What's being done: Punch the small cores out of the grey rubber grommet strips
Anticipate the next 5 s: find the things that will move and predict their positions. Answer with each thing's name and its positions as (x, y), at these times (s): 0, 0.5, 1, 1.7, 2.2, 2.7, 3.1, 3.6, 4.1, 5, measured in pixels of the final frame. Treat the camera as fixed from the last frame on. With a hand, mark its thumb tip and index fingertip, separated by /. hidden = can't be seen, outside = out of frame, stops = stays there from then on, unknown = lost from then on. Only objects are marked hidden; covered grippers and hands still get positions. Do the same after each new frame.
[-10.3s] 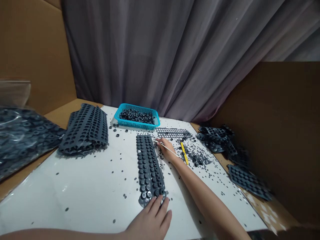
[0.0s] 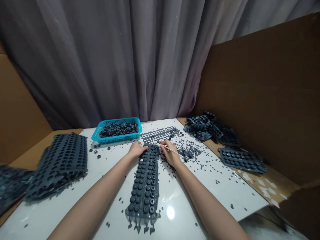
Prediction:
grey rubber grommet strip: (147, 181) (139, 176) stops
thin white poking tool: (172, 151) (167, 152) (173, 203) (180, 225) (174, 199) (175, 209) (170, 195) (171, 210) (166, 190) (169, 185)
left hand: (145, 143)/(143, 141) (128, 144)/(127, 139) outside/(156, 226) outside/(156, 225) outside/(156, 226) outside/(157, 226) outside/(157, 225) outside/(157, 225) outside/(157, 224) outside/(158, 225)
right hand: (161, 145)/(161, 147) (155, 149)/(156, 152) (152, 203)/(150, 203) (152, 209)/(152, 209) (152, 199)/(152, 197) (150, 196)/(149, 195) (149, 195)/(149, 193) (147, 193)/(147, 192) (147, 192)/(147, 190) (149, 181)/(149, 181)

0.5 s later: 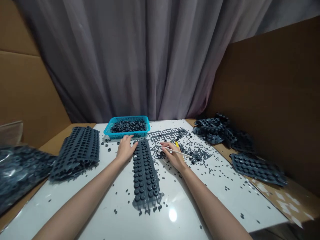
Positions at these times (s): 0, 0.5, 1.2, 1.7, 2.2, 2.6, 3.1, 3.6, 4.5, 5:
thin white poking tool: (175, 151) (179, 201) (184, 224) (179, 197) (179, 207) (176, 193) (176, 208) (172, 188) (175, 184) (173, 188)
left hand: (137, 141)/(136, 136) (150, 238)/(160, 220) outside/(160, 220) outside/(160, 220) outside/(161, 221) outside/(161, 220) outside/(161, 221) outside/(161, 219) outside/(161, 220) outside/(161, 220)
right hand: (163, 147)/(163, 150) (157, 198)/(156, 198) (157, 204)/(157, 204) (158, 194)/(158, 193) (156, 191)/(154, 191) (155, 190)/(154, 188) (153, 188)/(152, 188) (153, 187)/(153, 186) (156, 177)/(155, 177) (152, 183)/(153, 182)

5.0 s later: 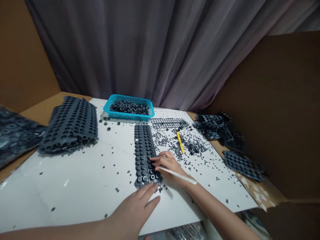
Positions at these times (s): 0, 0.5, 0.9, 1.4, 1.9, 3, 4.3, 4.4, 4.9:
thin white poking tool: (175, 174) (176, 160) (173, 165) (171, 162) (173, 161) (174, 157) (171, 156) (170, 157) (174, 151)
left hand: (141, 234)/(159, 199) (141, 224)/(158, 199) (147, 218)/(158, 198) (149, 209)/(157, 198) (146, 204)/(155, 199) (147, 204)/(156, 200) (152, 203)/(157, 198) stops
right hand: (155, 168)/(155, 167) (159, 155)/(158, 156) (155, 161)/(155, 161) (154, 155)/(153, 156) (156, 160)/(156, 161) (157, 154)/(156, 154) (154, 151)/(153, 152) (153, 151)/(152, 152) (161, 142)/(160, 143)

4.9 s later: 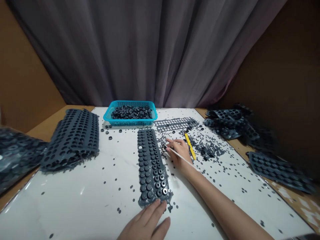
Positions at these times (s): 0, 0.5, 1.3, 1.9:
thin white poking tool: (182, 158) (179, 163) (183, 151) (175, 163)
right hand: (166, 149)/(165, 150) (159, 161)/(158, 161) (163, 147)/(163, 149) (158, 152)/(157, 154)

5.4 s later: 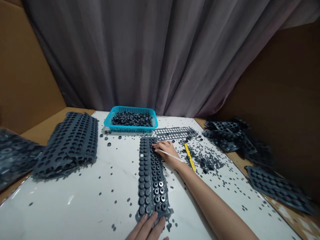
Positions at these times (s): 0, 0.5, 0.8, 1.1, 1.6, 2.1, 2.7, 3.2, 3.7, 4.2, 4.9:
thin white poking tool: (170, 155) (176, 145) (180, 143) (188, 142) (201, 152) outside outside (190, 231) (188, 226) (190, 233) outside
right hand: (155, 150)/(153, 149) (163, 140)/(162, 141) (166, 139)/(166, 141) (175, 137)/(174, 140) (177, 156)/(179, 163) (159, 227)/(160, 231) (157, 217)/(155, 217) (158, 228)/(156, 221) (161, 221)/(158, 214) (159, 231)/(157, 222) (158, 218)/(155, 217)

